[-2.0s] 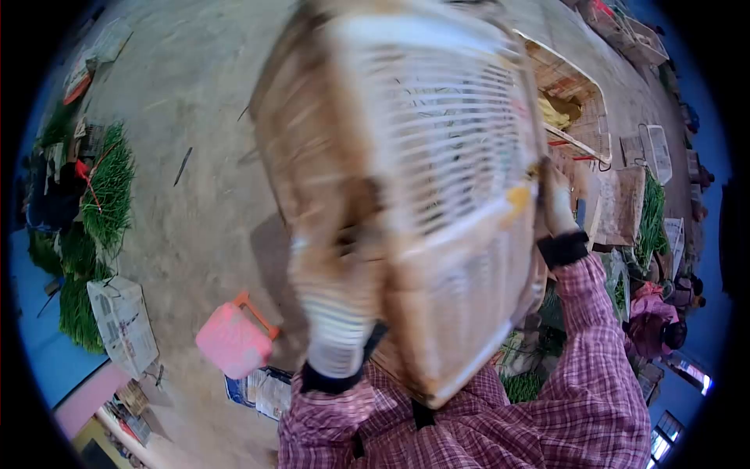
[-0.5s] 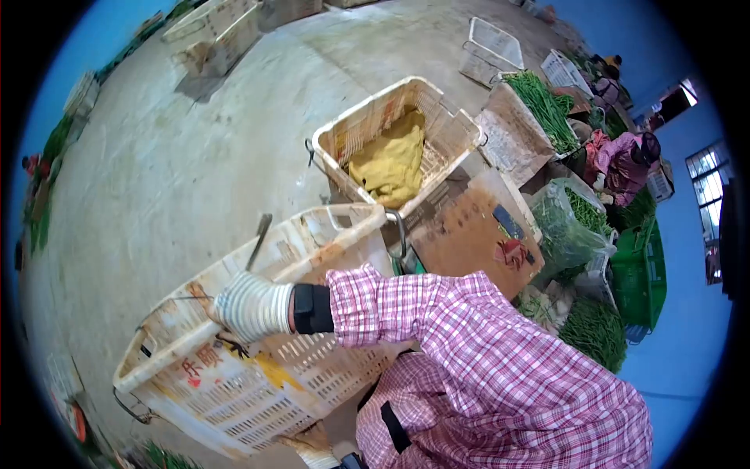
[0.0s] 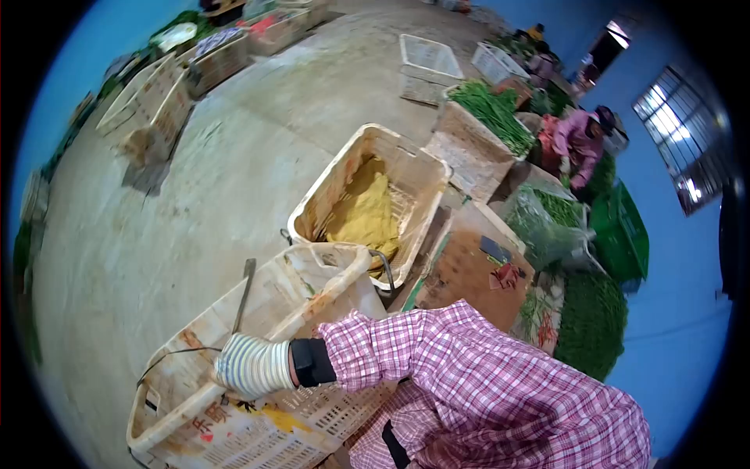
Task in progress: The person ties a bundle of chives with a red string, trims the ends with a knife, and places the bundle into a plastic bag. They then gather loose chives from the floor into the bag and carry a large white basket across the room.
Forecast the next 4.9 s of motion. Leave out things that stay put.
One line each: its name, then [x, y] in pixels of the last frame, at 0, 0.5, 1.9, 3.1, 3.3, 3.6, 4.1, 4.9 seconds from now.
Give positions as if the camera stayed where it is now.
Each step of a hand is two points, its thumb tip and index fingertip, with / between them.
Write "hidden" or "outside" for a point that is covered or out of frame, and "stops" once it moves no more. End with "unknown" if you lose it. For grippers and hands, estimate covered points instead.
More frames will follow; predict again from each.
large white plastic basket with black strap: [258, 358] [225, 277] [278, 216] [301, 307] [269, 353] [250, 370] [350, 230] [377, 187]
left hand: [279, 451]/[290, 428] [166, 380]/[194, 361] [194, 195]/[217, 212] [225, 237]/[238, 265] [227, 280]/[226, 299] [215, 303]/[216, 318] [278, 152]/[282, 182] [344, 101]/[347, 121]
right hand: [235, 394]/[239, 376] [196, 316]/[201, 291] [307, 169]/[332, 186] [230, 347]/[239, 360] [226, 396]/[231, 412] [225, 428]/[228, 442] [282, 229]/[292, 241] [324, 124]/[326, 130]

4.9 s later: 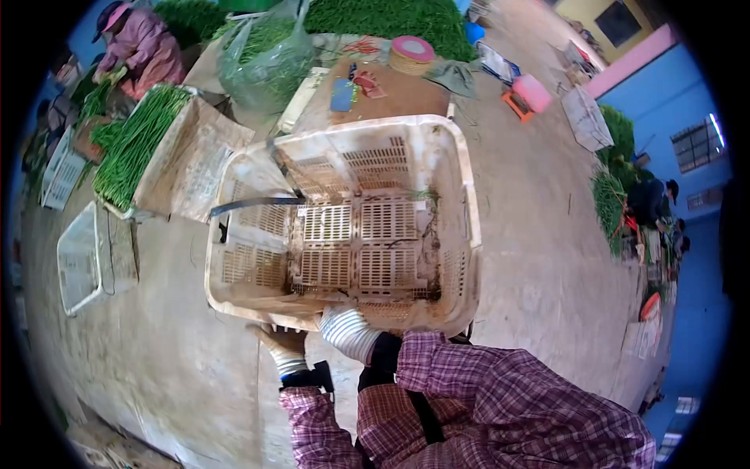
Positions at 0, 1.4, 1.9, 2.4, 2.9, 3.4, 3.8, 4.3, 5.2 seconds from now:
large white plastic basket with black strap: [346, 223] [352, 233] [337, 240] [323, 250] stops
left hand: [260, 320]/[276, 302] [274, 315]/[275, 307] [263, 332]/[265, 328] [275, 338]/[282, 338] [297, 339]/[301, 350] [367, 366]/[369, 374] [394, 236]/[391, 232] [467, 166]/[456, 162] [490, 125]/[476, 129]
right hand: [329, 321]/[330, 314] [482, 240]/[489, 231] [473, 257]/[481, 247] [443, 251]/[449, 239] [537, 302]/[532, 299] [580, 272]/[578, 270] [581, 270]/[578, 272] [594, 201]/[593, 205] [564, 111]/[563, 115]

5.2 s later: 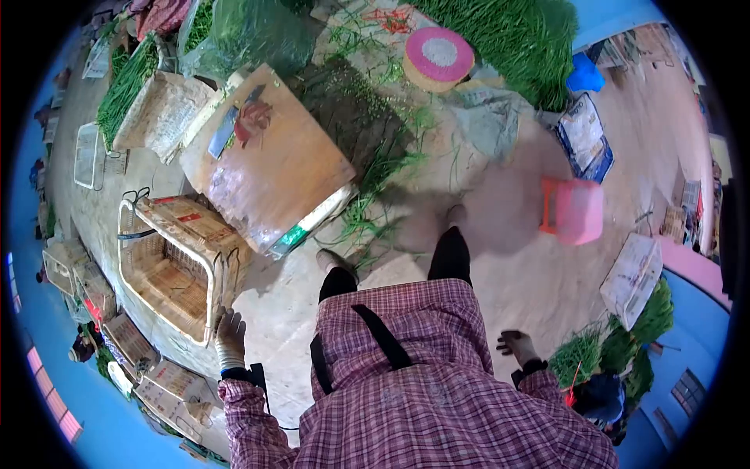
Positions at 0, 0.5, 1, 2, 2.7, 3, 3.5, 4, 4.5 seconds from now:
red string: hidden hidden hidden hidden [381, 157] [443, 137] [530, 76] [485, 44] [459, 35]
left hand: [229, 319]/[226, 307] [305, 332]/[299, 327] [257, 288]/[256, 285] [393, 255]/[389, 253] [426, 323]/[424, 324] [411, 309]/[405, 307] [384, 267]/[378, 262] [304, 261]/[299, 259] [338, 285]/[335, 282]
right hand: [506, 334]/[504, 333] [591, 236]/[586, 237] [548, 155]/[541, 154] [427, 141]/[426, 141] [379, 163]/[382, 162] [445, 134]/[449, 136] [533, 78]/[534, 83] [492, 48]/[496, 53] [466, 30]/[469, 33]

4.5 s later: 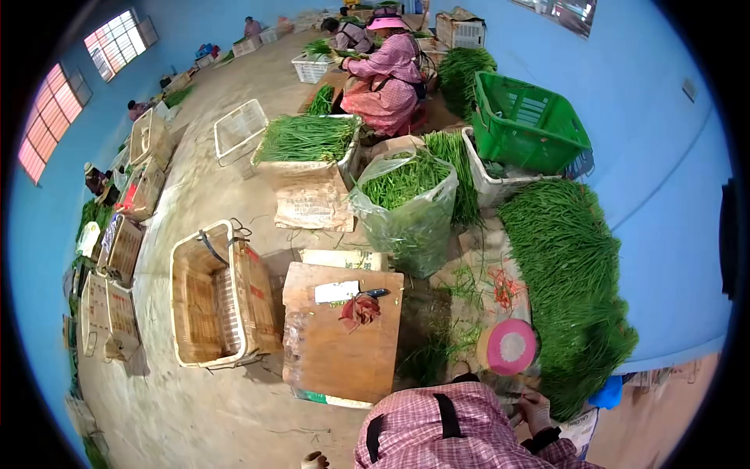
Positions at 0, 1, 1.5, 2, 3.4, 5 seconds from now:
red string: [516, 399] [538, 299] [543, 288] [546, 278] [529, 285] hidden
left hand: [322, 454]/[321, 450] [364, 430]/[358, 426] unknown
right hand: [522, 399]/[522, 401] [537, 300]/[537, 300] unknown

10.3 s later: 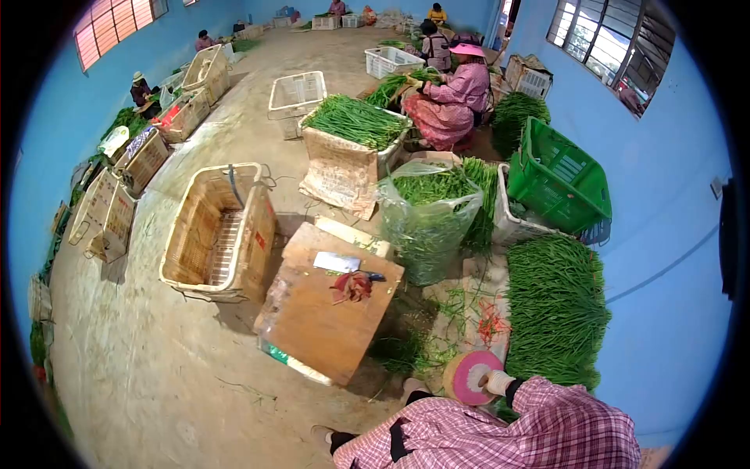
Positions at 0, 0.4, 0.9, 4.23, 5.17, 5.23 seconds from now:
left hand: [347, 456]/[346, 453] [278, 468]/[280, 465] [221, 432]/[224, 428] [70, 325]/[72, 327] unknown
right hand: [484, 388]/[480, 387] [412, 465]/[416, 461] [349, 400]/[350, 388] [110, 251]/[113, 250] unknown

